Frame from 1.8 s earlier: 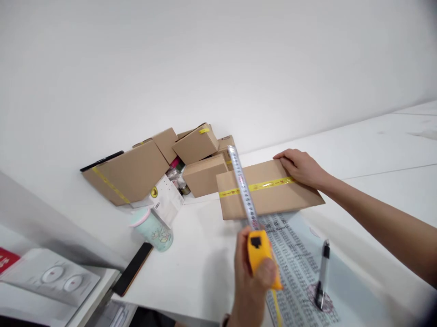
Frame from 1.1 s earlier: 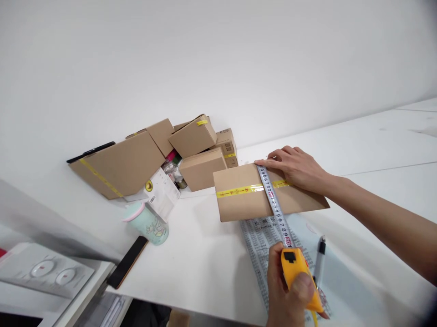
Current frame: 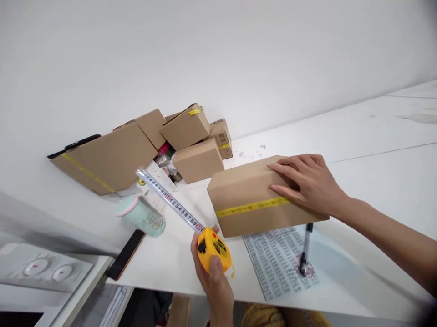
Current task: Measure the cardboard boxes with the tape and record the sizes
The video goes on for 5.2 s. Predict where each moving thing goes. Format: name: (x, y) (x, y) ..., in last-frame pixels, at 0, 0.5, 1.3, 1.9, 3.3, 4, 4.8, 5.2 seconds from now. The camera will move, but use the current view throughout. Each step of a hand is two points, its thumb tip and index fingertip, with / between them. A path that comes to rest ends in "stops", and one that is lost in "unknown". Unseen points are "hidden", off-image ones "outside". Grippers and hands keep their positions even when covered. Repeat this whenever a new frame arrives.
cardboard box with yellow tape stripe: (263, 197) (258, 193) (252, 185) stops
yellow tape measure: (214, 251) (225, 247) (298, 312) (231, 193) (232, 178) stops
black and clear pen: (306, 249) (306, 249) (306, 249) (304, 241) (327, 241) (327, 239) stops
left hand: (210, 250)/(198, 233) (225, 241)/(212, 229) outside/(280, 264) (247, 201)/(225, 176) (308, 298)/(304, 268) stops
right hand: (272, 184)/(265, 167) (309, 182)/(294, 179) (362, 181)/(339, 186) (296, 225)/(304, 227) (296, 239)/(302, 244) (298, 243)/(307, 255) stops

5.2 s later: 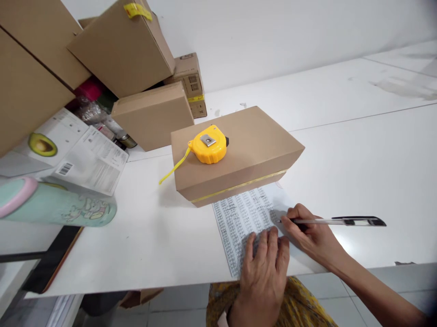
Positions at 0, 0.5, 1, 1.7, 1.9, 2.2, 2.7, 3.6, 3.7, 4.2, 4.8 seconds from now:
yellow tape measure: (210, 144) (210, 144) (210, 144) (210, 144) (210, 144) (210, 144) (210, 144) (210, 144) (210, 144) (210, 145) (276, 233)
black and clear pen: (333, 222) (329, 220) (331, 219) (332, 221) (334, 221) (333, 219) (333, 218) (336, 218) (364, 225) (305, 234) (412, 321)
left hand: (283, 264)/(284, 238) (282, 264)/(284, 238) (283, 265)/(284, 238) (281, 264)/(284, 239) (282, 265)/(284, 238) (282, 265)/(284, 238) (282, 264)/(283, 238) (282, 264)/(284, 238) (283, 264)/(284, 240) (228, 164)/(212, 136) (345, 286)/(279, 200)
right hand: (281, 217)/(290, 227) (281, 217)/(290, 228) (283, 217)/(291, 228) (283, 216)/(292, 226) (284, 216)/(292, 226) (284, 216)/(292, 226) (284, 215)/(294, 225) (287, 212)/(297, 223) (295, 208)/(299, 214) (303, 206)/(288, 192) (341, 214)/(299, 227)

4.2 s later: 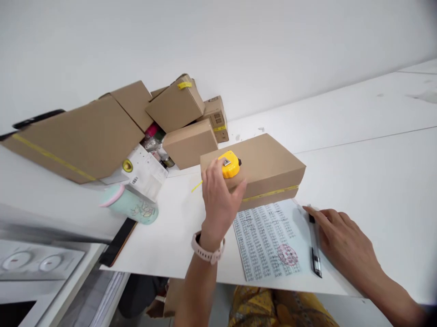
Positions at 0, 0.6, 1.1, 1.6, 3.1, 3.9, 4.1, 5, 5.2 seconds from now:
cardboard box with yellow tape stripe: (254, 172) (254, 172) (254, 172) (254, 172) (254, 172) (254, 172) (250, 177) (253, 159) (250, 157)
yellow tape measure: (229, 164) (278, 234) (180, 179) (189, 174) (295, 227) (299, 225) (291, 230) (216, 197) (263, 236)
black and clear pen: (314, 243) (325, 251) stops
left hand: (239, 177)/(228, 158) (318, 263)/(278, 205) (176, 168)/(181, 173) (185, 164)/(189, 169) (290, 230)/(295, 218) (289, 221)/(295, 213) (291, 241)/(278, 217) (218, 198)/(207, 184) (268, 246)/(255, 214)
right hand: (321, 223)/(304, 208) (331, 219)/(301, 232) (313, 135)/(318, 143) (276, 143)/(287, 151) (243, 135)/(237, 139) (239, 142)/(240, 147) (254, 125)/(247, 128) (265, 119)/(266, 128) (262, 118)/(253, 120)

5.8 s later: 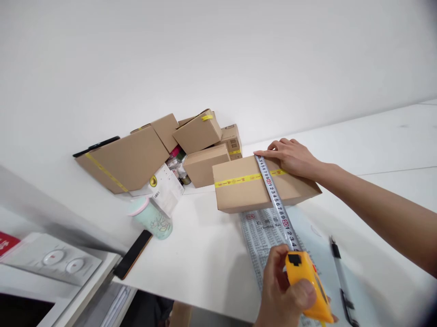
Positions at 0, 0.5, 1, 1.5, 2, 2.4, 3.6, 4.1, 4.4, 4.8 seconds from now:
cardboard box with yellow tape stripe: (264, 183) (263, 184) (272, 210) (271, 202) stops
yellow tape measure: (307, 283) (305, 282) (232, 261) outside outside (286, 316) (244, 191) stops
black and clear pen: (343, 282) (343, 282) (343, 282) (343, 282) (343, 282) (343, 282) hidden (375, 270) (374, 275) (374, 276)
left hand: (312, 288)/(293, 252) (314, 290)/(290, 250) (236, 262)/(215, 240) outside/(278, 299) outside/(295, 309) outside/(245, 267) outside/(333, 299) outside/(332, 302) outside/(332, 301) outside/(331, 300)
right hand: (278, 156)/(255, 155) (275, 155)/(255, 155) (301, 188)/(296, 175) (361, 205)/(329, 194) (376, 306)/(369, 318) (345, 283)/(346, 293) unknown

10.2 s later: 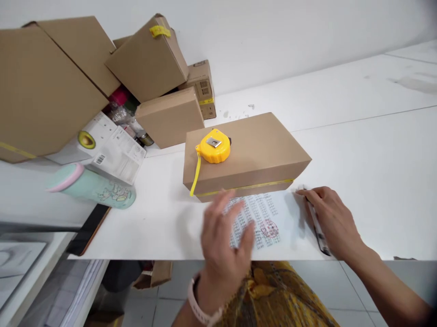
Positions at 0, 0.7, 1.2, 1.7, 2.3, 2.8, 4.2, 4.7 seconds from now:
cardboard box with yellow tape stripe: (246, 157) (246, 157) (246, 157) (246, 157) (246, 157) (246, 157) (247, 156) (235, 125)
yellow tape measure: (214, 146) (290, 217) (206, 175) (167, 155) (167, 156) (281, 234) (176, 183) (248, 217)
black and clear pen: (316, 225) (302, 216) stops
left hand: (252, 220)/(249, 202) (290, 200)/(265, 170) (191, 165)/(193, 155) (156, 139)/(165, 149) (153, 140)/(165, 149) (299, 251)/(285, 216) (171, 180)/(175, 163) (260, 230)/(247, 193)
right hand: (311, 205)/(297, 196) (341, 203)/(312, 198) (351, 138)/(337, 160) (282, 124)/(288, 135) (279, 126)/(291, 138) (232, 115)/(246, 114) (287, 115)/(280, 116) (261, 86)/(247, 75)

